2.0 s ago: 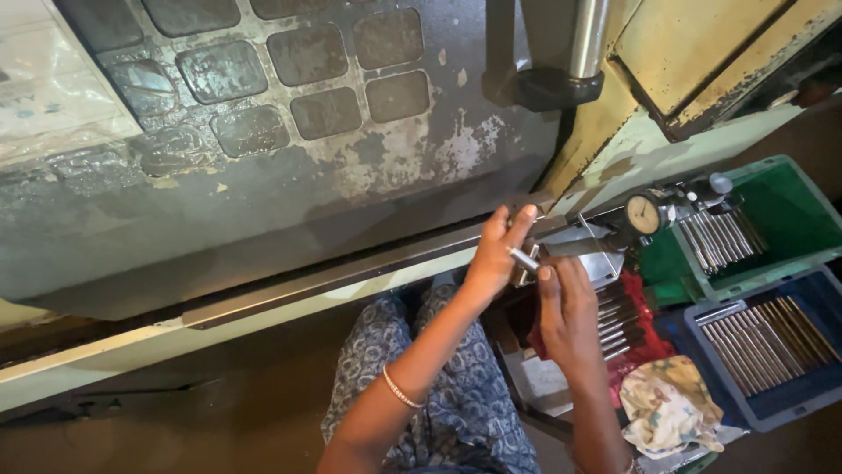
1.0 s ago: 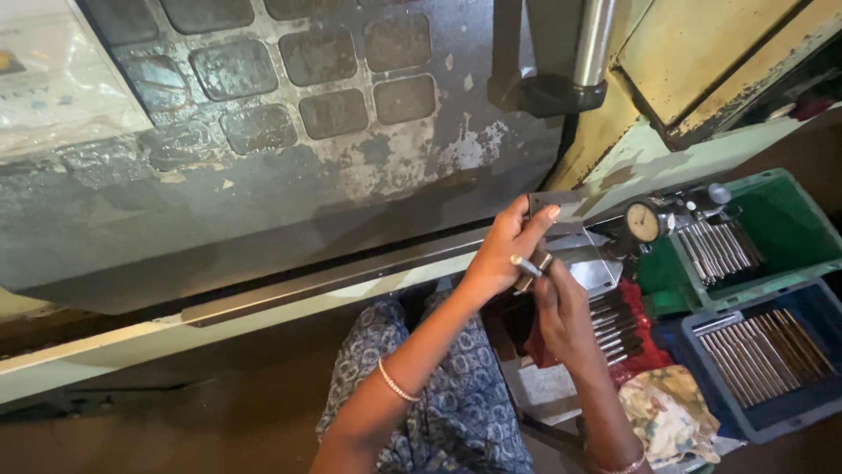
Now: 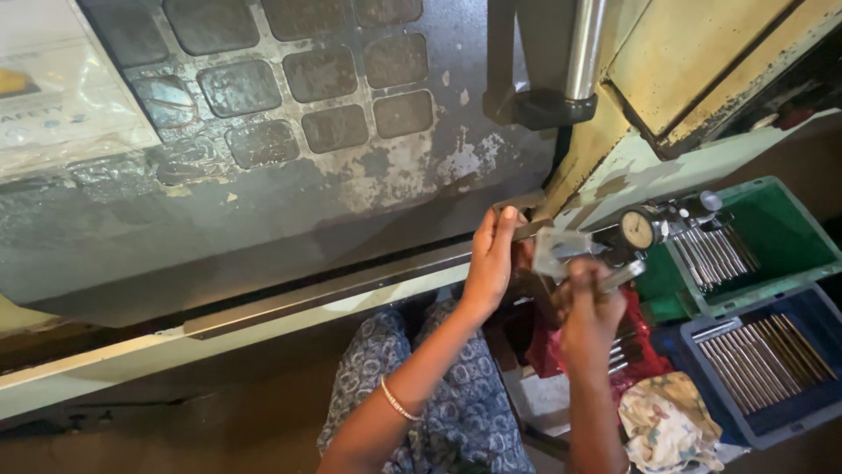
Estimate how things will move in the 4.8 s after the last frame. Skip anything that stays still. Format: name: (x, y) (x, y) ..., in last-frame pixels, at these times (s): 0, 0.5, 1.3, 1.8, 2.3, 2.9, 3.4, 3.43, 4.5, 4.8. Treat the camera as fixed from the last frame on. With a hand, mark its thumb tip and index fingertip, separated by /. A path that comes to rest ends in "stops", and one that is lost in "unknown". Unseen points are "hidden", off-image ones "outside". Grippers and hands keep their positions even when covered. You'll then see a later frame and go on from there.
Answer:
shiny steel rod: (618, 276) (587, 239) (672, 291) hidden hidden hidden hidden hidden hidden hidden
flat grey metal snap gauge: (560, 252) (546, 232) (628, 278) (604, 265) (602, 260) (602, 260) (602, 260) (602, 260) hidden hidden
flat dark metal snap gauge: (521, 215) (539, 244) hidden hidden hidden hidden hidden hidden hidden hidden
left hand: (509, 212)/(523, 222) (523, 223)/(541, 235) (600, 79)/(558, 39) (612, 56)/(572, 1) (611, 50)/outside (603, 55)/outside (599, 54)/outside (599, 54)/outside (599, 62)/(574, 25) (570, 67)/(557, 45)
right hand: (573, 264)/(566, 273) (560, 245)/(554, 247) (645, 284)/(642, 287) (614, 261)/(629, 264) (696, 239)/(708, 239) (677, 239)/(687, 230) (686, 230)/(696, 223) (687, 229)/(697, 222) (596, 83)/(607, 66) (606, 27)/(616, 7)

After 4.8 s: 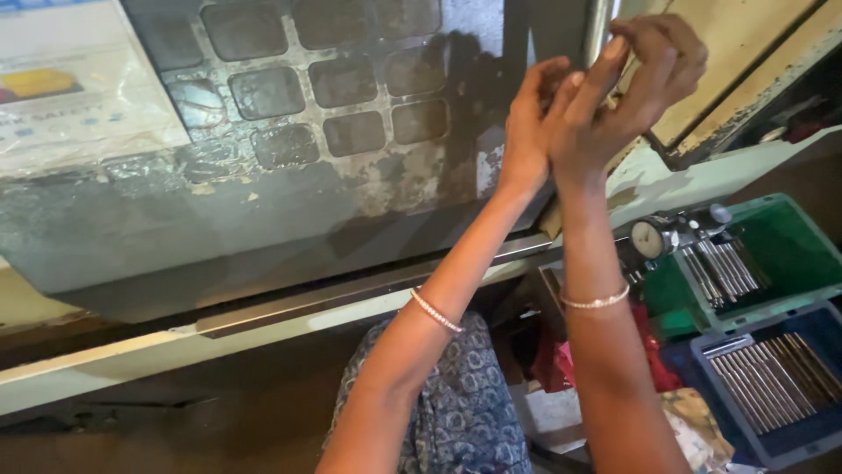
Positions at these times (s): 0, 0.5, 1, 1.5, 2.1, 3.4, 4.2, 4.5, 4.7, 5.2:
left hand: (575, 80)/(563, 58) (402, 37)/outside (417, 44)/outside (418, 42)/outside (415, 52)/outside (415, 52)/outside (413, 54)/(384, 0) (413, 55)/(385, 1) (413, 57)/(384, 2) (423, 58)/(379, 1)
right hand: (610, 41)/(619, 22) (567, 44)/outside (571, 45)/(611, 4) (574, 48)/(620, 1) (566, 42)/outside (568, 46)/outside (567, 46)/(610, 5) (568, 45)/(613, 3) (565, 43)/outside (562, 41)/(609, 3)

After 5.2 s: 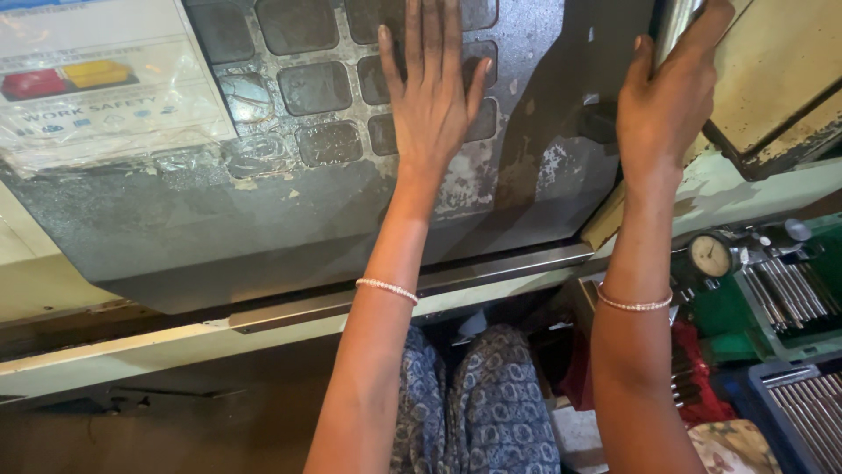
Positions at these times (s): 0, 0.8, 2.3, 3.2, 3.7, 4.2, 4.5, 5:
shiny steel rod: hidden hidden (659, 404) (659, 404) (635, 384) (556, 269) (511, 251) (547, 14)
right hand: (642, 43)/(704, 4) (641, 41)/(705, 2) (597, 161)/(649, 142) (661, 375)/(692, 402) (635, 353)/(647, 356) (583, 272)/(569, 258) (566, 229)/(529, 239) outside

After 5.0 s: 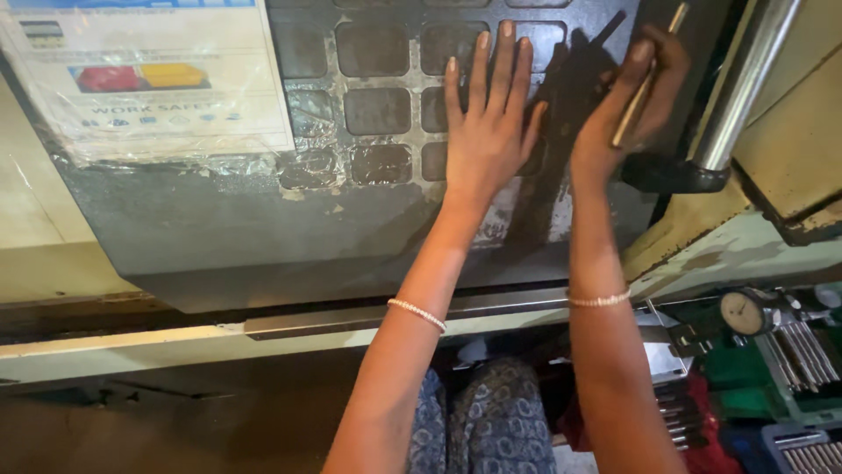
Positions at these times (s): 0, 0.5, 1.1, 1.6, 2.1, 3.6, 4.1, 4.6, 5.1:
shiny steel rod: (649, 76) (608, 86) (606, 86) (594, 92) (597, 96) (590, 80) (566, 89) stops
left hand: (541, 100)/(522, 39) (538, 102)/(518, 42) (536, 100)/(517, 41) (537, 102)/(519, 44) (538, 101)/(521, 43) (533, 103)/(521, 46) (528, 107)/(522, 48) (503, 108)/(512, 46) (512, 98)/(498, 45)
right hand: (640, 56)/(643, 32) (611, 56)/(611, 39) (607, 57)/(606, 42) (592, 58)/(594, 45) (595, 58)/(605, 41) (570, 65)/(572, 46) (538, 78)/(545, 60) (541, 75)/(548, 59) (549, 78)/(552, 56)

